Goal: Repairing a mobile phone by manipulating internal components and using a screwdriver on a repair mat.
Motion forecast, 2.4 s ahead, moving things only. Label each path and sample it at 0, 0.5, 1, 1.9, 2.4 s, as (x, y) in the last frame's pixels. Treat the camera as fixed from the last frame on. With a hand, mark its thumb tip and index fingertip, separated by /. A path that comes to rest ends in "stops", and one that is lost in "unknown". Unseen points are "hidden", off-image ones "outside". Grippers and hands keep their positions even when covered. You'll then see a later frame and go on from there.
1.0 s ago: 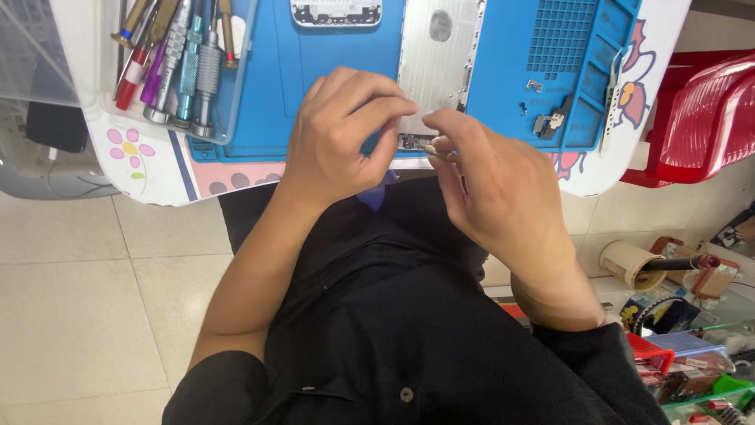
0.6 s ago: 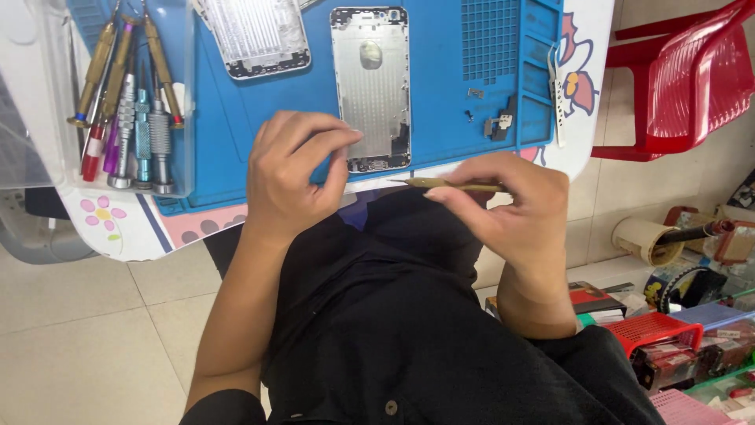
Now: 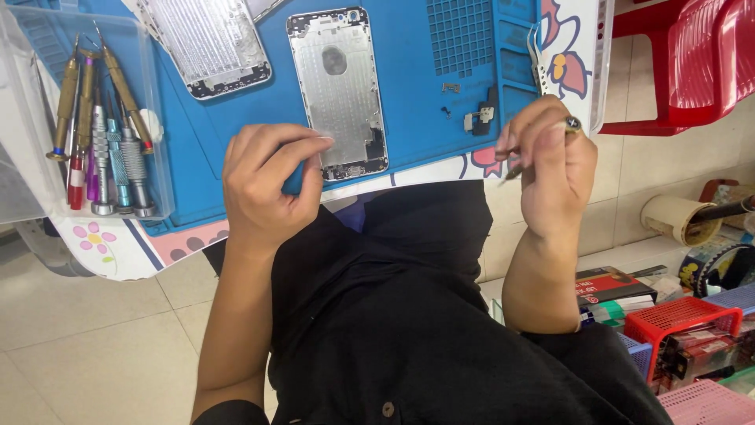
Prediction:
brass precision screwdriver: (540, 150) (486, 85) (473, 88) (417, 155) (367, 161)
small metal bracket: (451, 87) (451, 87) (443, 92) (394, 177) (339, 176)
left hand: (311, 158)/(324, 145) (307, 157)/(319, 144) (306, 154)/(319, 144) (323, 164)/(329, 157) (334, 182)/(326, 181)
right hand: (559, 127)/(528, 157) (455, 89)/(466, 83) (450, 97)/(461, 89) (407, 176)/(408, 162) (350, 178)/(356, 165)

